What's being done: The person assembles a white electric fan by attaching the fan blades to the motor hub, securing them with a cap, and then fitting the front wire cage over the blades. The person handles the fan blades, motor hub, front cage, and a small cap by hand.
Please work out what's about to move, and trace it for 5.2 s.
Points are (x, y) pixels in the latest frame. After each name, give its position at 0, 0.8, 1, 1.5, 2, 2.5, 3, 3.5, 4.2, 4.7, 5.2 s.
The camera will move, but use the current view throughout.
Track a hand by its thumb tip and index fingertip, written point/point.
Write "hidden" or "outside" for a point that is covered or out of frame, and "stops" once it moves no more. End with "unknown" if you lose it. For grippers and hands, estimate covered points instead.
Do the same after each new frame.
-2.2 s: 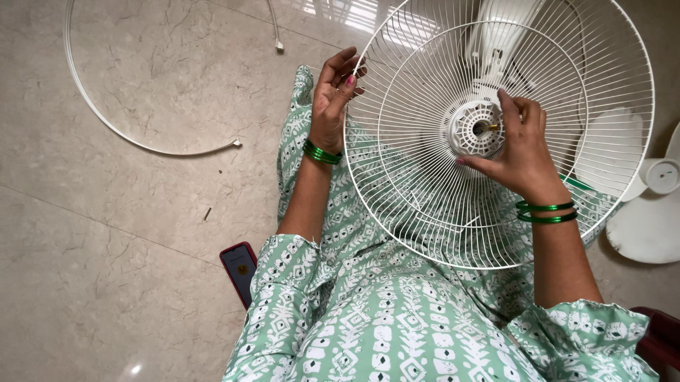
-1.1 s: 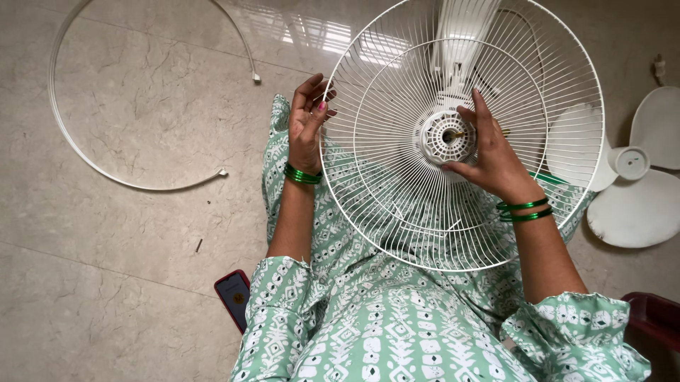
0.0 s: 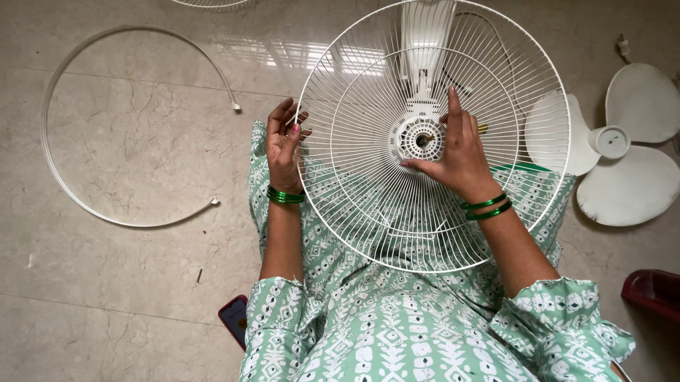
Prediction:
left hand: (299, 126)/(288, 100) (299, 126)/(289, 101) (300, 127)/(290, 102) (300, 128)/(290, 101) (299, 128)/(289, 101) (298, 129)/(287, 102) (299, 130)/(287, 103) (246, 199)/(230, 183) (260, 338)/(230, 326) (259, 330)/(228, 324) (214, 266)/(187, 267)
right hand: (404, 172)/(454, 90) (415, 170)/(446, 91) (412, 170)/(450, 93) (414, 175)/(448, 96) (410, 175)/(453, 100) (422, 173)/(465, 106) (420, 178)/(461, 109) (422, 181)/(458, 119) (434, 171)/(459, 123) (437, 173)/(461, 124) (420, 181)/(449, 111)

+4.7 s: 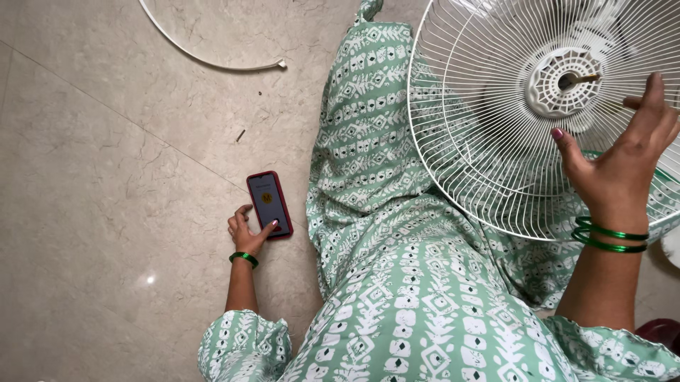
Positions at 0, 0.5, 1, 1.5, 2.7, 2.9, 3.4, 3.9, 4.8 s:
white plastic guard lock nut: (565, 84) (565, 84) (565, 84) (571, 100) (567, 100) (565, 102) (574, 97) (572, 102) (570, 95)
left hand: (277, 225)/(250, 207) (269, 145)/(241, 134) (552, 138)/(573, 28) (552, 136)/(595, 29) (535, 127)/(598, 42) (522, 122)/(612, 52) (565, 131)/(600, 29) (531, 123)/(631, 38) (422, 49)/outside
right hand: (562, 145)/(653, 94) (540, 146)/(652, 69) (549, 168)/(676, 98) (589, 187)/outside (629, 191)/outside (629, 191)/outside (631, 189)/outside (614, 176)/(662, 153) (540, 130)/(630, 42)

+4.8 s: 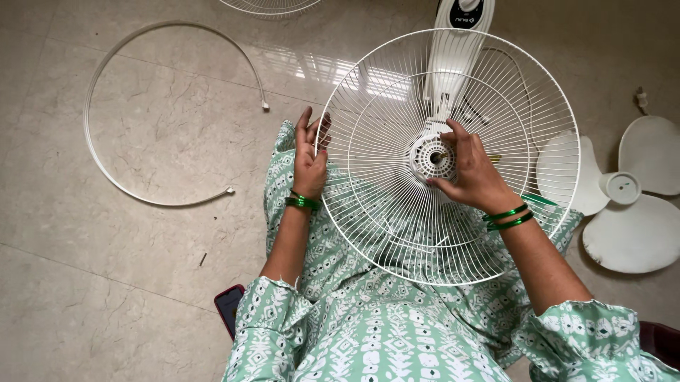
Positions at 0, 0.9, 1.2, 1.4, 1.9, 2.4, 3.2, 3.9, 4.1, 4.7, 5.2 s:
left hand: (325, 152)/(308, 108) (326, 155)/(292, 110) (326, 155)/(292, 111) (327, 155)/(290, 111) (329, 155)/(288, 113) (330, 156)/(290, 114) (329, 152)/(284, 114) (331, 154)/(287, 116) (330, 154)/(287, 115) (329, 153)/(286, 113) (331, 148)/(284, 109)
right hand: (428, 186)/(448, 121) (435, 189)/(458, 119) (431, 186)/(447, 115) (425, 187)/(446, 120) (415, 174)/(463, 128) (437, 187)/(449, 116) (422, 178)/(453, 134) (440, 188)/(443, 121) (427, 188)/(441, 119) (418, 181)/(452, 129) (418, 179)/(453, 131)

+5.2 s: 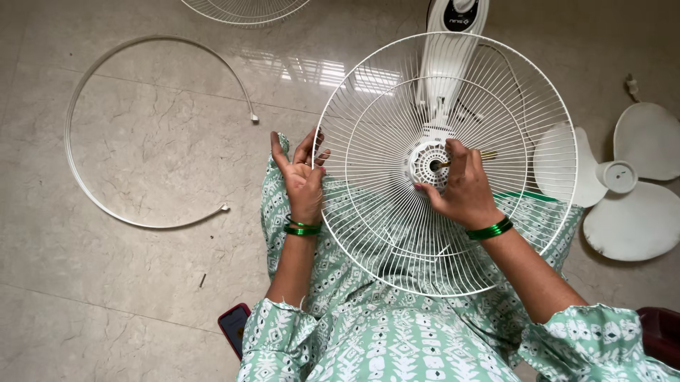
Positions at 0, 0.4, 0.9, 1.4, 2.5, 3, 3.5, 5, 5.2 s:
white plastic guard lock nut: (432, 167) (428, 166) (429, 161) (431, 159) (423, 161) (414, 161) stops
white three-blade fan propeller: (618, 177) (618, 177) (618, 177) (618, 177) (618, 177) (618, 177) (618, 177) (617, 146) (537, 97)
left hand: (323, 165)/(272, 129) (322, 167)/(269, 136) (322, 165)/(269, 137) (322, 165)/(271, 136) (314, 158)/(270, 133) (218, 241)/(222, 241) (302, 195)/(280, 176) (246, 323)/(197, 343) (245, 316)/(206, 330)
right hand: (414, 189)/(446, 140) (413, 186)/(448, 137) (415, 189)/(455, 127) (434, 193)/(435, 122) (440, 188)/(458, 124) (605, 179)/(607, 173) (574, 202)/(572, 198) (674, 227)/(664, 216) (589, 217)/(587, 196)

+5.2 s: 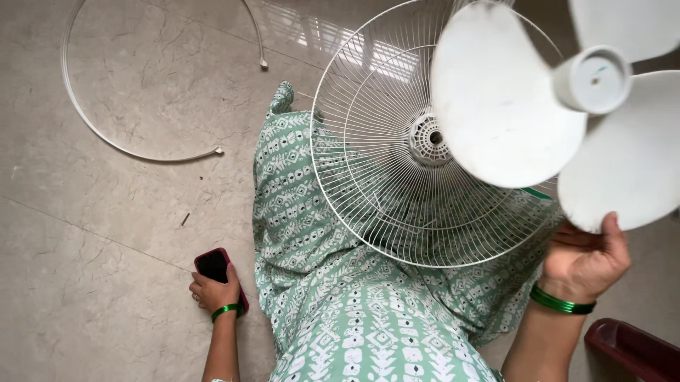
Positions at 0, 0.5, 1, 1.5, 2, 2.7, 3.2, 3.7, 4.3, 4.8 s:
white three-blade fan propeller: (595, 81) (453, 119) (447, 122) (446, 121) (452, 120) (454, 116) (452, 118) (448, 120) (447, 121) (454, 116)
left hand: (233, 266)/(192, 273) (232, 266)/(185, 267) (221, 284)/(198, 278) (235, 301)/(202, 278) (230, 305)/(203, 278) (217, 280)/(204, 270) (227, 291)/(205, 272) (225, 286)/(205, 271) (230, 274)/(204, 270) (230, 300)/(207, 275)
right hand: (614, 221)/(616, 200) (513, 225)/(507, 226) (509, 221)/(503, 221) (508, 221)/(503, 218) (510, 222)/(505, 209) stops

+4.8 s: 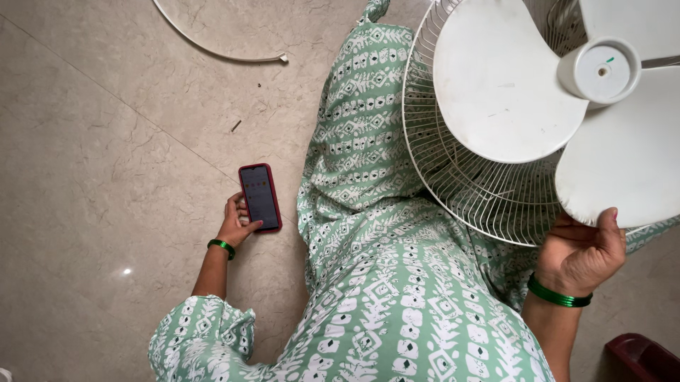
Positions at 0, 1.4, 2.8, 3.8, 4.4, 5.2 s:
white three-blade fan propeller: (602, 71) (597, 68) (590, 50) (623, 81) outside outside
left hand: (261, 223)/(243, 193) (259, 215)/(245, 191) (297, 120)/(274, 96) (469, 84)/(467, 39) outside outside
right hand: (617, 211)/(612, 199) (611, 207)/(608, 194) (618, 203)/(619, 190) (628, 232)/(625, 232) outside (615, 59)/(632, 25)

